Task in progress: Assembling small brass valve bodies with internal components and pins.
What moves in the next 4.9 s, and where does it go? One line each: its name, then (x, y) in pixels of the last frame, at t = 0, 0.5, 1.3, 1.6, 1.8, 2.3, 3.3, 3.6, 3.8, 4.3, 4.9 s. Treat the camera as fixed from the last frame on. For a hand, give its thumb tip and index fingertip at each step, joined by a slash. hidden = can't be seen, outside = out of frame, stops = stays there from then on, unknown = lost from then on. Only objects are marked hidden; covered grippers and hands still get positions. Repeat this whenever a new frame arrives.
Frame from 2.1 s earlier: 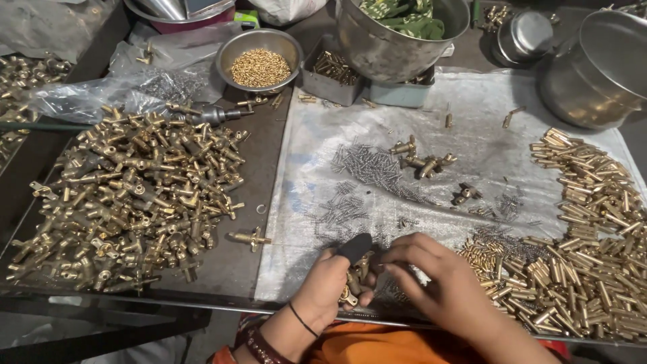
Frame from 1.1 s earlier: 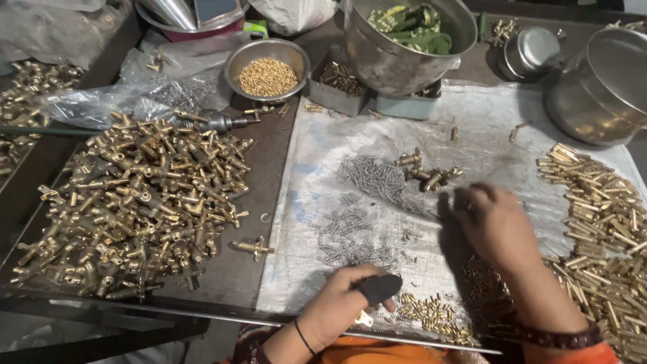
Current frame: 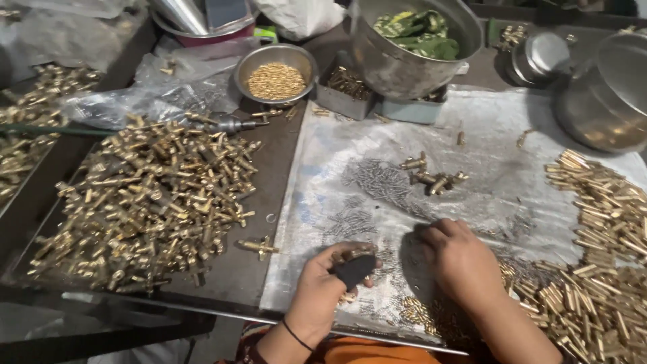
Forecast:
brass valve body: hidden hidden (387, 283) (378, 273) (379, 278) (376, 281) (382, 283) (378, 280) (381, 284) (382, 289) (376, 285)
brass pin: hidden hidden hidden hidden hidden hidden (460, 228) (395, 271) (390, 276) (390, 280) hidden
left hand: (360, 264)/(367, 245) (134, 128)/(111, 109) (387, 296)/(392, 277) (386, 293)/(375, 268) (389, 295)/(390, 266) (389, 296)/(375, 274) (392, 298)/(391, 296) (382, 299)/(389, 288) (388, 304)/(394, 298) (395, 308)/(394, 310) (376, 275)/(386, 290)
right hand: (423, 249)/(423, 235) (429, 239)/(431, 223) (426, 259)/(414, 244) (416, 273)/(415, 258) (420, 270)/(417, 255) (422, 266)/(421, 258) (475, 246)/(470, 237) (408, 271)/(395, 264) (402, 274)/(391, 268) (399, 283)/(387, 274) (459, 272)/(460, 260)

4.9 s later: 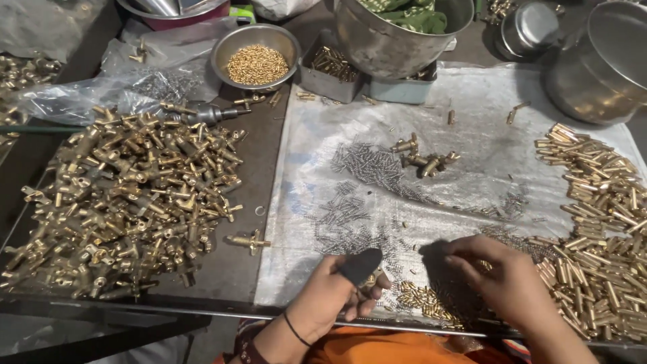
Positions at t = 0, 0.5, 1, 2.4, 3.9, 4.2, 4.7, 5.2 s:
brass valve body: (371, 281) (358, 274) (356, 270) hidden hidden hidden hidden hidden
brass valve body: (431, 166) (431, 166) (431, 166) (430, 168) (365, 270) (369, 272) (366, 277) (373, 281)
left hand: (370, 269)/(381, 283) (357, 248)/(371, 278) (350, 241)/(366, 276) (369, 267)/(380, 262) (381, 284)/(383, 282) (383, 288)/(387, 274) (383, 291)/(388, 281) (383, 294)/(391, 277)
right hand: (455, 259)/(456, 247) (432, 239)/(424, 226) (402, 253)/(399, 238) (437, 188)/(435, 167) (407, 265)/(406, 243) (397, 279)/(393, 258) (400, 281)/(398, 268) (387, 279)/(383, 272)

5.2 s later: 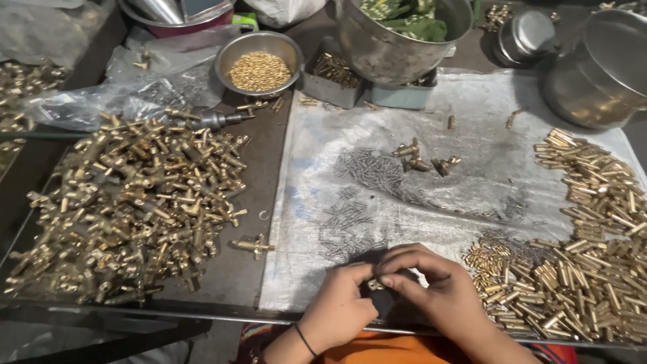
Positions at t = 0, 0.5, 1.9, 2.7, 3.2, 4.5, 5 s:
brass valve body: (376, 283) (375, 271) (356, 289) (355, 285) (354, 288) (354, 298) (358, 296)
left hand: (386, 296)/(394, 279) (388, 285)/(395, 277) (367, 259)/(376, 282) (362, 247)/(373, 278) (364, 246)/(373, 278) (369, 255)/(379, 279) (371, 253)/(383, 275)
right hand: (390, 281)/(386, 274) (577, 218)/(579, 207) (419, 285)/(411, 268) (448, 282)/(449, 264) (442, 296)/(433, 273) outside/(424, 344) unknown

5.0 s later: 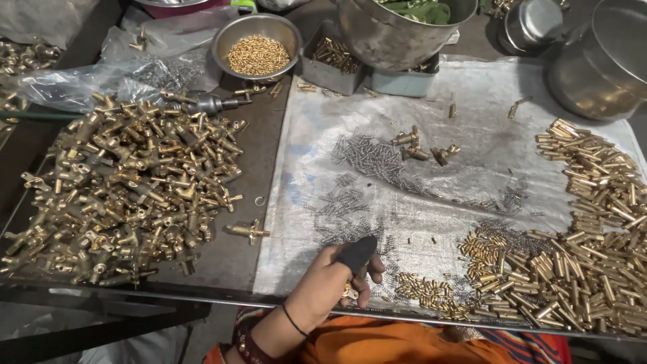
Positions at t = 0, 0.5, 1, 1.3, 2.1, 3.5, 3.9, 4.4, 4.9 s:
brass valve body: (444, 154) (444, 154) (435, 151) (426, 177) (368, 262) (365, 189) (373, 194) (357, 183) (344, 187)
left hand: (365, 246)/(376, 268) (365, 242)/(375, 269) (364, 257)/(369, 278) (369, 264)/(372, 258) (379, 276)/(384, 260) (376, 201)/(376, 191) (387, 205)/(386, 201) (364, 198)/(364, 179) (355, 203)/(361, 185)

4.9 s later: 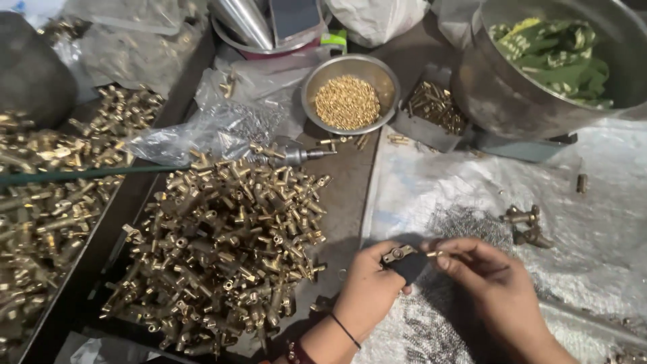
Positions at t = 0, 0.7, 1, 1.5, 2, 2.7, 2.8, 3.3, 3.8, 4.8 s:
brass valve body: (398, 254) (419, 261) (437, 264) (424, 273) (398, 231) (431, 181) (438, 216) (424, 232) (423, 247) hidden
brass pin: (434, 254) (447, 269) (447, 257) hidden hidden hidden hidden hidden hidden hidden
left hand: (408, 271)/(416, 251) (437, 275)/(440, 257) (449, 276)/(443, 265) (443, 259)/(451, 259) (407, 200)/(415, 217) (428, 143)/(449, 174) (434, 175)/(455, 203) (428, 190)/(440, 229) (422, 214)/(434, 227) (376, 203)/(368, 182)
right hand: (446, 264)/(439, 251) (462, 271)/(455, 256) (460, 261)/(453, 250) (471, 256)/(465, 232) (594, 262)/(586, 243) (566, 285)/(564, 271) (563, 307)/(562, 290) (562, 321)/(560, 299) (454, 238)/(452, 223) (497, 203)/(492, 191)

